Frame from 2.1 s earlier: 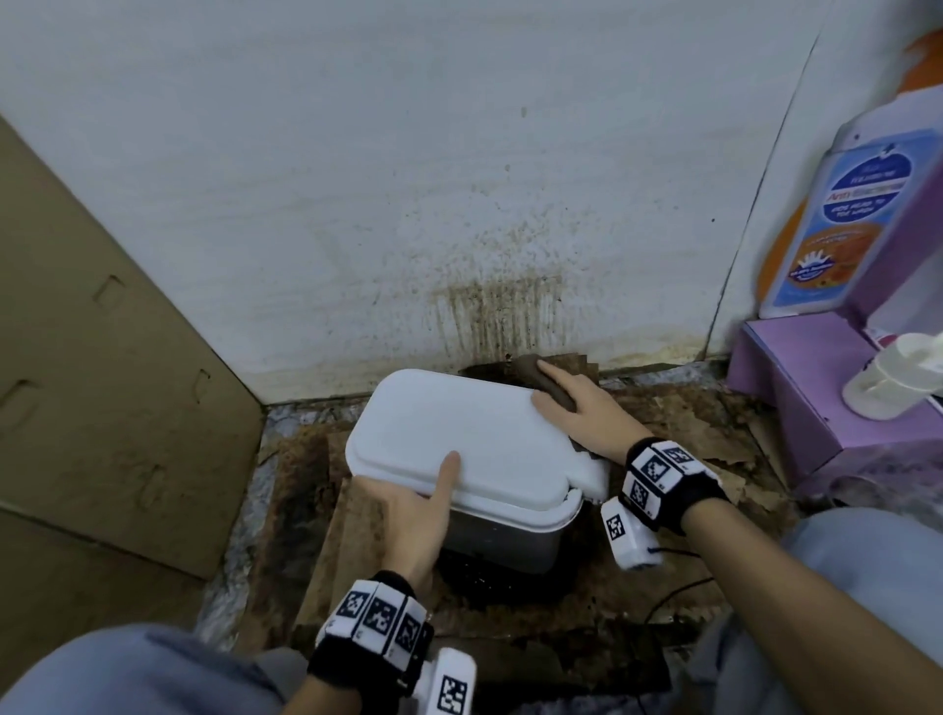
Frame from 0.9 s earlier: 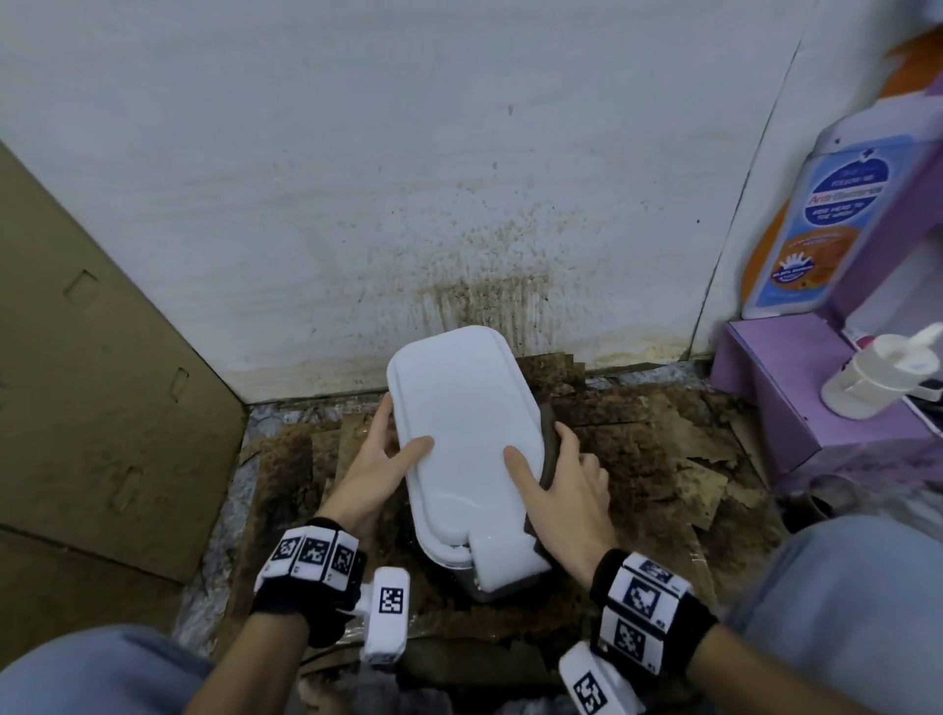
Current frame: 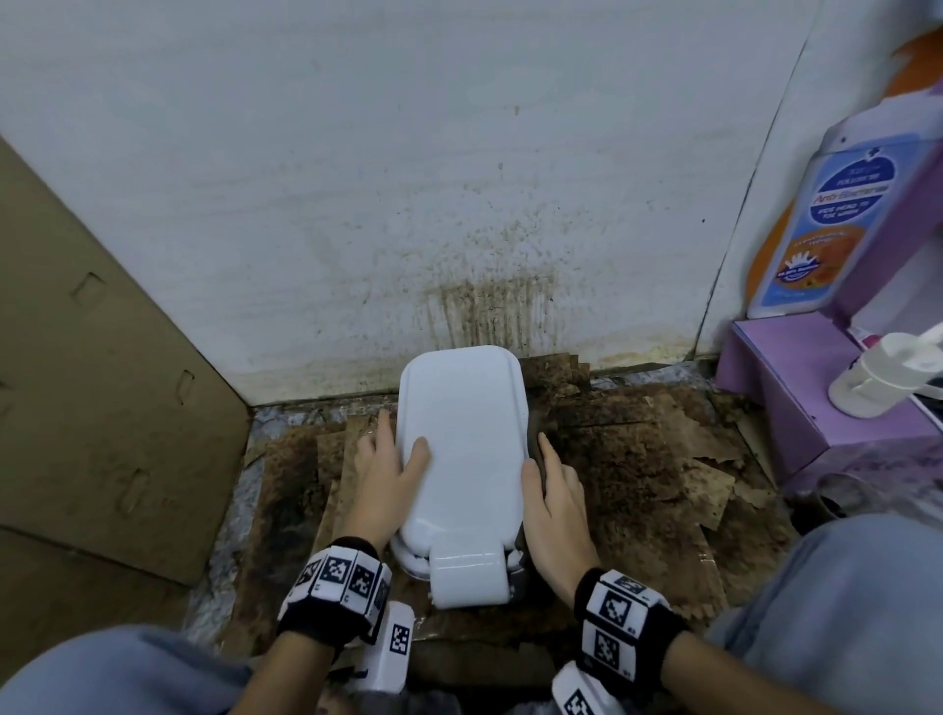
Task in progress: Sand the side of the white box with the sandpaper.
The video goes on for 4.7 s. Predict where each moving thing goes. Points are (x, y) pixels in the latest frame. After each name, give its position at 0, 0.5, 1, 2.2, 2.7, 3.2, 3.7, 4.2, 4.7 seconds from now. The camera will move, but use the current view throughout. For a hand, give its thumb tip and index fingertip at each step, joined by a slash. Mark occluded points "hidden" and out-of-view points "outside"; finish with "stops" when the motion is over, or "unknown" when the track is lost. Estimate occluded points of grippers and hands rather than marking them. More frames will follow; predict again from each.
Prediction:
white lidded plastic bin: (463, 464) (454, 460) (431, 463) (395, 470) stops
dark brown sandpaper sheet: (533, 460) (521, 423) (491, 425) (491, 500) (422, 461) (494, 506) (477, 498) (440, 477) (481, 508)
left hand: (429, 433)/(388, 405) (496, 460)/(475, 412) (454, 463)/(444, 411) (362, 457)/(348, 417) stops
right hand: (530, 457)/(543, 427) (510, 448)/(520, 408) (491, 456)/(485, 418) (488, 514)/(495, 488) (424, 491)/(424, 451) (490, 528)/(496, 498) (469, 517)/(481, 486) (443, 518)/(443, 474) (474, 531)/(484, 500)

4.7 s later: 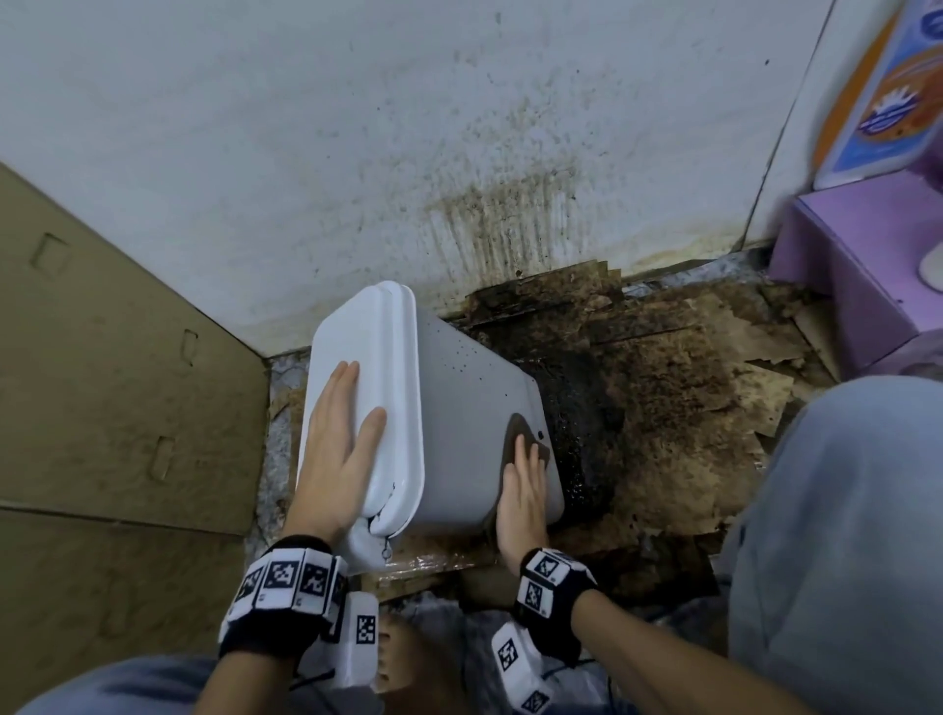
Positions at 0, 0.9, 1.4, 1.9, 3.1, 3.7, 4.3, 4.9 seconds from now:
dark brown sandpaper sheet: (517, 442) (436, 345) (518, 394) (463, 363) (506, 389) (460, 399) (504, 432) (498, 425)
right hand: (513, 466)/(520, 433) (434, 362)/(437, 323) (515, 399)/(515, 385) (460, 377)/(462, 351) (510, 408)/(516, 385) (465, 441)/(464, 398) (500, 456)/(510, 424) (499, 457)/(499, 420)

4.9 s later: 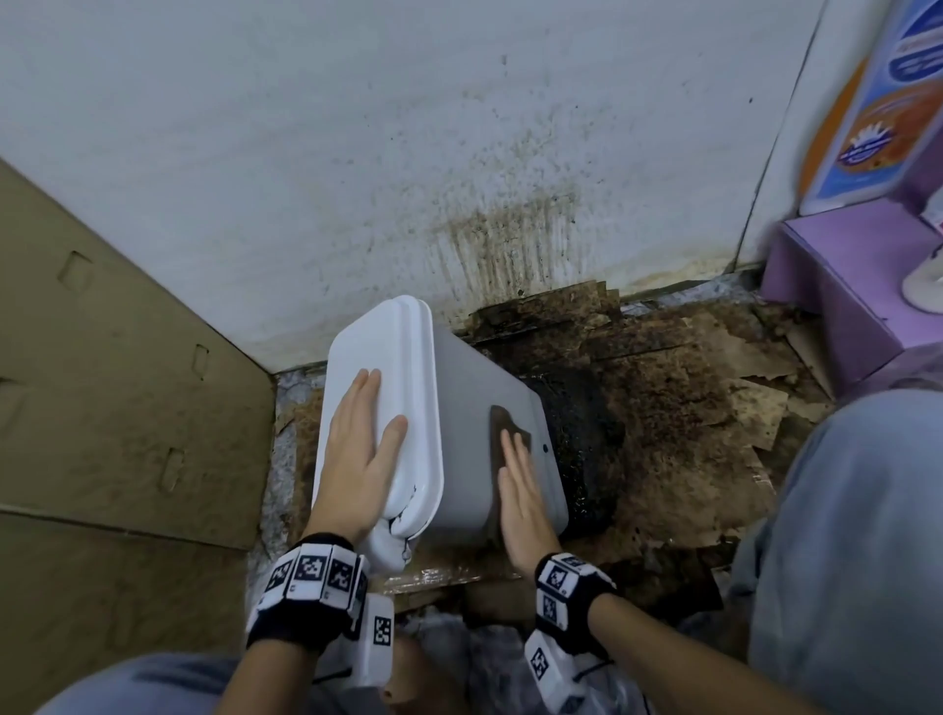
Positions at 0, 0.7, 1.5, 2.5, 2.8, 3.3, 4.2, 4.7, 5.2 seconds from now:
white lidded plastic bin: (438, 427) (433, 430) (437, 426) (464, 419) (493, 420) (501, 423) (496, 412) (491, 412) (502, 412)
dark brown sandpaper sheet: (504, 435) (463, 411) (504, 432) (521, 350) (553, 352) (565, 359) (573, 349) (555, 279) (601, 298)
left hand: (397, 416)/(377, 371) (395, 416)/(374, 371) (399, 413)/(378, 368) (484, 385)/(456, 339) (442, 389)/(418, 351) (494, 418)/(429, 391) (467, 407)/(417, 380) (455, 439)/(389, 421) (434, 429)/(383, 392)
right hand: (505, 466)/(504, 430) (464, 454)/(464, 410) (491, 453)/(504, 421) (507, 388)/(521, 339) (518, 397)/(558, 334) (526, 408)/(570, 335) (523, 376)/(585, 323) (527, 292)/(542, 261) (564, 313)/(594, 278)

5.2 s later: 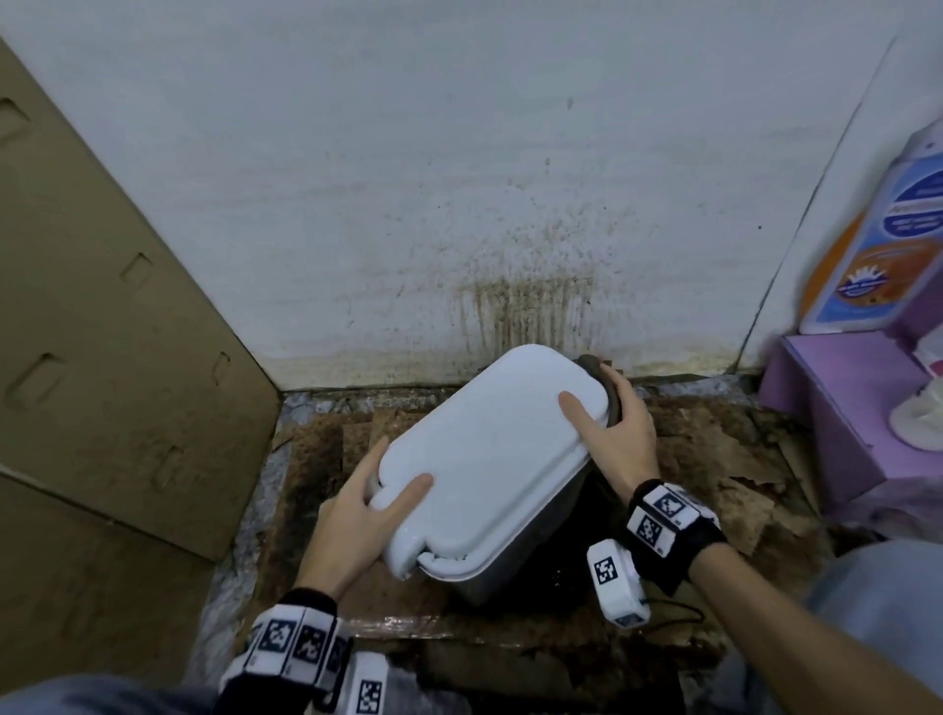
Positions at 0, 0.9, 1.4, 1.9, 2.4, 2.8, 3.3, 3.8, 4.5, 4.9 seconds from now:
white lidded plastic bin: (494, 469) (502, 481) (511, 471) (509, 465) (506, 470) (440, 466) (405, 452) (410, 452) (399, 452) (401, 456)
dark brown sandpaper sheet: (600, 380) (622, 403) (634, 405) (638, 416) (628, 411) (549, 391) (511, 375) (429, 389) (461, 420) (500, 448)
left hand: (428, 474)/(388, 430) (410, 461)/(378, 461) (418, 437)/(383, 421) (409, 414)/(368, 394) (406, 421)/(370, 393) (506, 400)/(501, 364) (432, 388)/(425, 347) (384, 386)/(385, 347) (385, 392)/(379, 352) (377, 393)/(372, 354)
right hand: (564, 388)/(596, 360) (602, 403)/(619, 387) (612, 410)/(630, 386) (650, 424)/(650, 405) (625, 416)/(630, 398) (567, 407)/(559, 378) (525, 386)/(523, 356) (432, 402)/(442, 363) (462, 444)/(473, 407) (499, 470)/(510, 435)

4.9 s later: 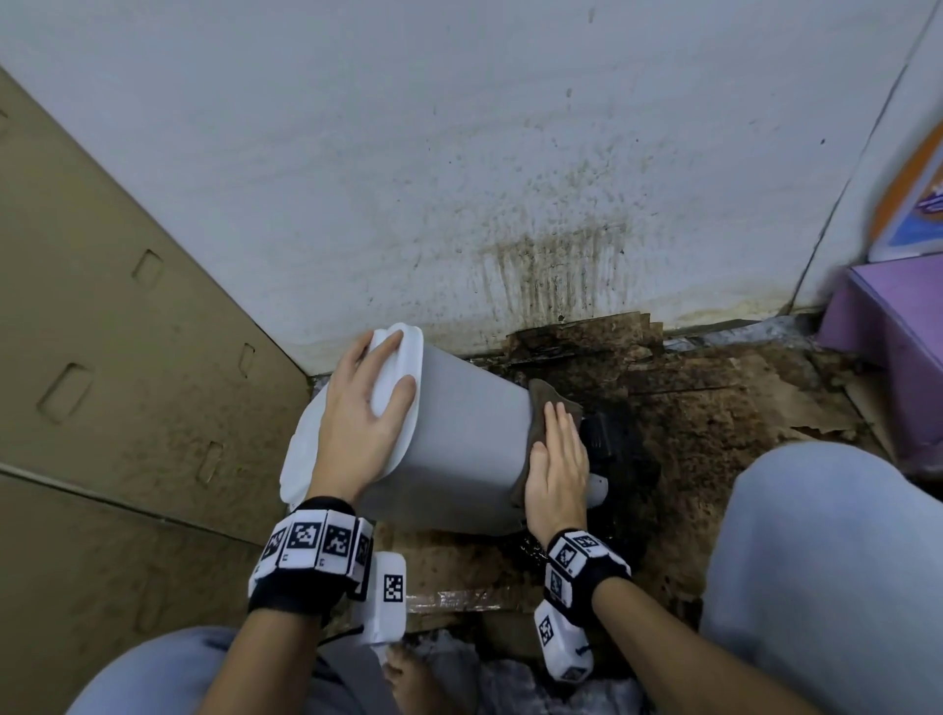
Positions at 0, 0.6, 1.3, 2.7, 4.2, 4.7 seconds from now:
dark brown sandpaper sheet: (542, 420) (475, 392) (453, 365) (524, 412) (501, 407) (466, 390)
right hand: (544, 443)/(551, 405) (486, 424)/(486, 379) (451, 392)/(454, 349) (526, 437)/(528, 399) (507, 394)/(507, 368) (475, 405)/(479, 363)

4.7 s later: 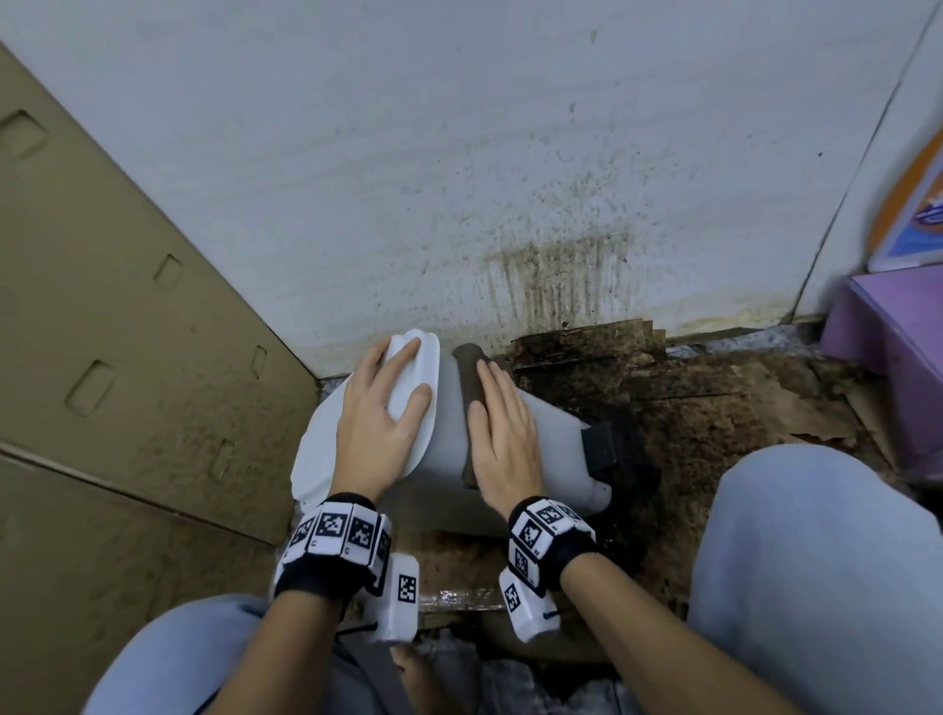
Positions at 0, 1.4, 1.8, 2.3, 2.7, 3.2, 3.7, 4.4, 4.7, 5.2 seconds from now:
white lidded plastic bin: (446, 442) (444, 439) (445, 440) (444, 441) (444, 440) (444, 440) (436, 440) (501, 443) (529, 443) (545, 444)
dark brown sandpaper sheet: (470, 391) (544, 420) (532, 414) (456, 384) (531, 417) (480, 388) (493, 351) (596, 353) (647, 358) (671, 375)
left hand: (423, 384)/(415, 341) (425, 382)/(421, 340) (418, 384)/(414, 341) (419, 385)/(414, 342) (425, 382)/(420, 339) (425, 384)/(420, 338) (470, 364)/(460, 317) (457, 367)/(447, 332) (436, 394)/(400, 374) (487, 420)/(406, 388)
right hand: (478, 404)/(483, 365) (543, 415)/(552, 392) (534, 411)/(544, 387) (459, 404)/(471, 360) (527, 427)/(542, 397) (480, 412)/(487, 371) (506, 353)/(508, 315) (573, 375)/(594, 327) (616, 381)/(645, 339) (631, 393)/(672, 344)

